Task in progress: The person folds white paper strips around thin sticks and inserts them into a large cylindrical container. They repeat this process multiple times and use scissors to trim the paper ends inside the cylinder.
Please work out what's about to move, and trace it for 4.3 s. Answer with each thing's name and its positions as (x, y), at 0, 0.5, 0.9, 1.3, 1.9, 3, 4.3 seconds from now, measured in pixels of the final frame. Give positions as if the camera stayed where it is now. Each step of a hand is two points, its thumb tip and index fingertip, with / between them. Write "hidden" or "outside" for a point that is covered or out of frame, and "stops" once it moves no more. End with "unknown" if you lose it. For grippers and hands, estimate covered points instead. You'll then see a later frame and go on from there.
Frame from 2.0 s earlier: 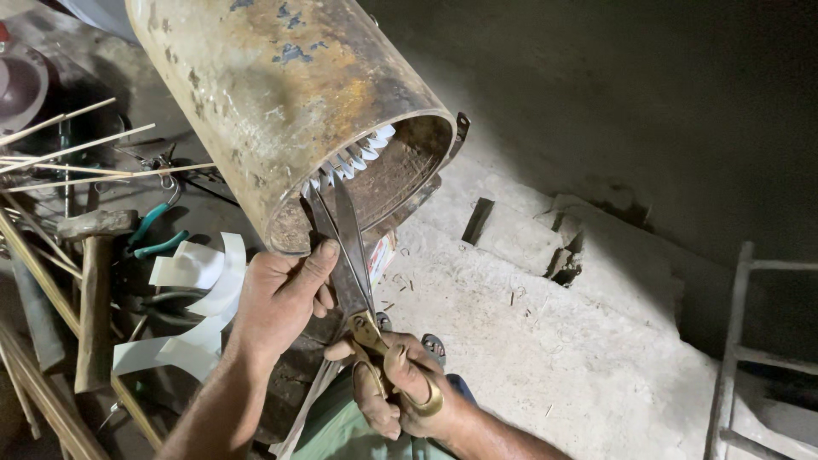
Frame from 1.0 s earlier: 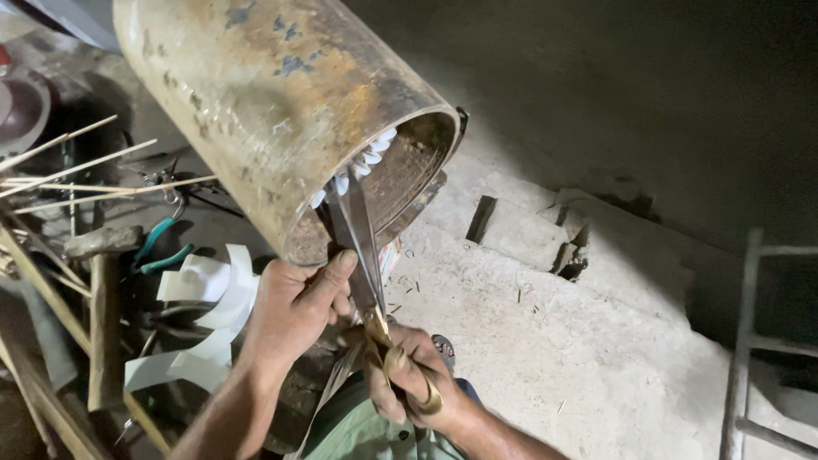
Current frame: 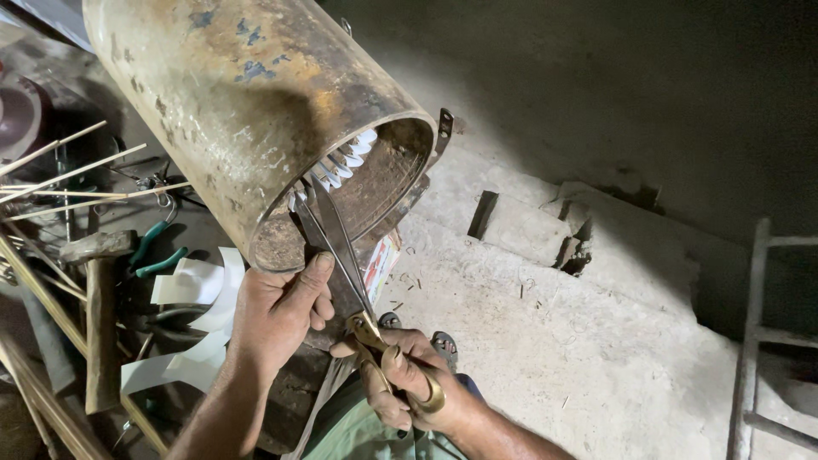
large brass-handled scissors: (360, 322) (389, 321) (402, 328) (456, 341) (518, 366) (308, 265) (292, 260)
left hand: (327, 260)/(330, 295) (335, 266)/(342, 294) (318, 264)/(319, 267) (407, 266)/(358, 226) (404, 323)/(379, 347) (206, 353)/(195, 347) (405, 391)/(383, 367)
right hand: (399, 354)/(339, 360) (418, 363)/(362, 343) (426, 379)/(385, 352) (470, 382)/(432, 349) (533, 413)/(477, 365) (331, 286)/(310, 247) (393, 332)/(388, 307)

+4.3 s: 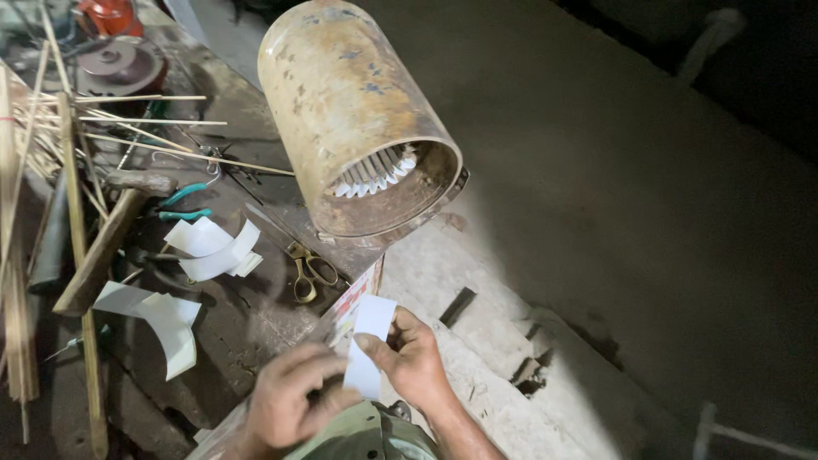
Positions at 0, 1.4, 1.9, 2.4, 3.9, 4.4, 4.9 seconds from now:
white paper strip: (368, 345) (390, 378) (354, 378) (327, 388) (348, 338) (347, 333) (358, 367)
left hand: (353, 386)/(344, 355) (378, 349)/(380, 333) (346, 339)/(348, 335) (330, 330)/(324, 329) (344, 339)/(329, 343) (354, 380)/(356, 360) (335, 323)/(332, 282)
right hand: (359, 340)/(362, 318) (395, 338)/(390, 331) (359, 330)/(360, 332) (349, 337)/(351, 331) (386, 333)/(389, 328) (377, 328)/(391, 305) (361, 362)/(375, 321)

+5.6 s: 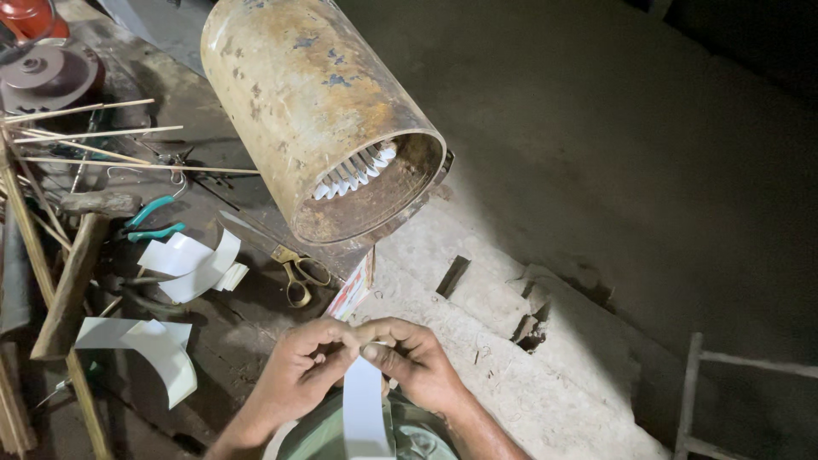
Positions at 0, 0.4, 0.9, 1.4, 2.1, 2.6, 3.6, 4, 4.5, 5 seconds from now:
white paper strip: (364, 402) (369, 396) (365, 404) (361, 407) (368, 416) (368, 422) (330, 410) (350, 384) (352, 381) (365, 355)
left hand: (354, 350)/(352, 347) (354, 348)/(358, 343) (362, 351)/(364, 333) (359, 344)/(361, 329) (369, 362)/(366, 340) (364, 359)/(361, 349) (361, 359)/(361, 361) (347, 363)/(350, 367) (354, 364)/(344, 371) (360, 347)/(346, 353)
right hand: (366, 353)/(356, 340) (372, 343)/(367, 339) (372, 345)/(370, 339) (375, 353)/(375, 346) (385, 358)/(383, 347) (379, 353)/(380, 355) (374, 359)/(365, 340) (353, 368)/(356, 360) (371, 367)/(361, 351) (389, 335)/(389, 329)

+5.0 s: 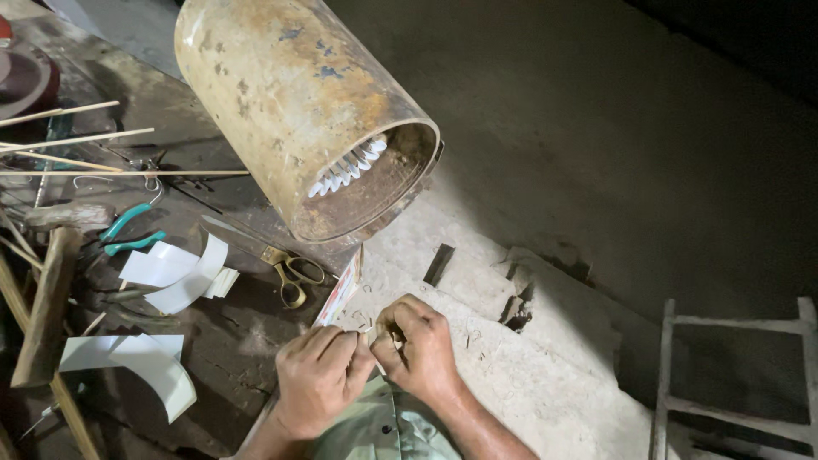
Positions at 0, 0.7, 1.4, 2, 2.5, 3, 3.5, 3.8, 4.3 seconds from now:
large rusty metal cylinder (motor housing): (304, 111) (304, 111) (304, 111) (304, 111) (320, 125) (308, 116) (299, 98) (309, 109) (306, 113)
white paper strip: (368, 348) (363, 320) (345, 319) (408, 215) (410, 241) (424, 220) (407, 212) (393, 200) (392, 201)
left hand: (364, 341)/(350, 347) (346, 313)/(349, 305) (328, 312)/(336, 306) (200, 51)/(177, 65) (268, 6)/(245, 9) outside (126, 83)/(151, 88) (138, 59)/(180, 54) (182, 45)/(213, 37)
right hand: (389, 326)/(389, 320) (378, 336)/(373, 309) (358, 346)/(355, 302) (402, 240)/(414, 215) (406, 261)/(422, 235) (418, 246)/(440, 219) (397, 226)/(410, 208) (393, 219)/(398, 190) (405, 216)/(392, 204)

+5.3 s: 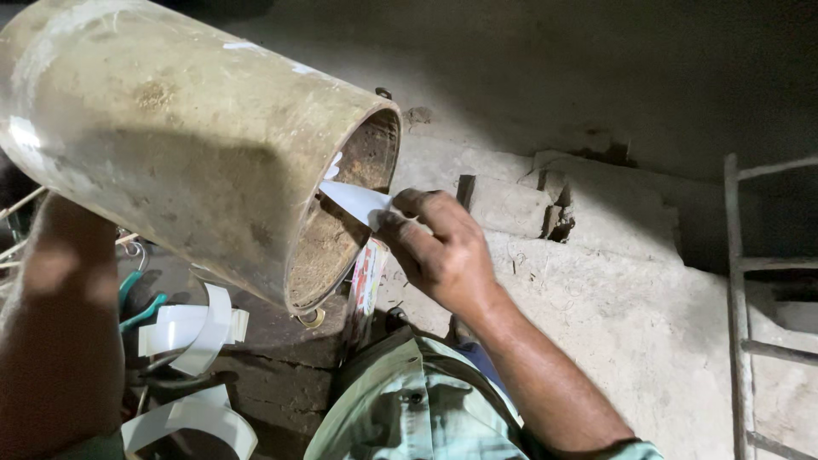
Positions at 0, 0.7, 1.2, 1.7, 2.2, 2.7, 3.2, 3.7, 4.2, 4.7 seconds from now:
large rusty metal cylinder (motor housing): (204, 147) (205, 145) (203, 149) (225, 161) stops
large brass-handled scissors: (307, 317) (307, 317) (307, 317) (307, 317) (259, 293) (355, 296) (441, 334) (417, 309) (411, 300) (419, 312)
white paper strip: (358, 202) (338, 192) hidden hidden hidden hidden hidden hidden hidden hidden
left hand: (71, 44)/(77, 27) (93, 45)/(93, 32) (112, 52)/(111, 43) (81, 173)/(81, 169) (275, 313)/(262, 305) (301, 327)/(299, 322) (352, 311)/(235, 307) (319, 269)/(212, 261) stops
right hand: (390, 227)/(389, 216) (362, 205)/(363, 185) (342, 205)/(345, 180) (400, 220)/(407, 231) (302, 304)/(294, 284) (368, 311)/(385, 291) (484, 360)/(457, 364) (460, 321)/(442, 340) (446, 320)/(446, 339) (447, 339)/(453, 349)

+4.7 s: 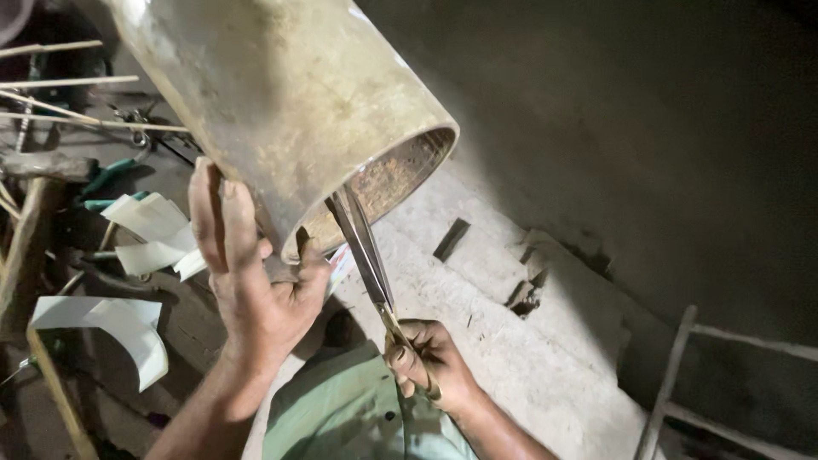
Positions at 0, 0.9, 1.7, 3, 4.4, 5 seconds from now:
large rusty metal cylinder (motor housing): (291, 112) (284, 109) (290, 87) stops
large brass-handled scissors: (387, 316) (377, 303) (407, 317) (473, 338) (376, 256) (414, 277)
left hand: (315, 236)/(234, 188) (312, 234)/(216, 179) (354, 274)/(362, 250) (323, 124)/(313, 118) (369, 383)/(367, 363) (331, 398)/(324, 365)
right hand: (397, 353)/(395, 366) (397, 345)/(386, 362) (412, 357)/(414, 365) (472, 354)/(464, 364) (380, 283)/(389, 299) (417, 314)/(427, 312)

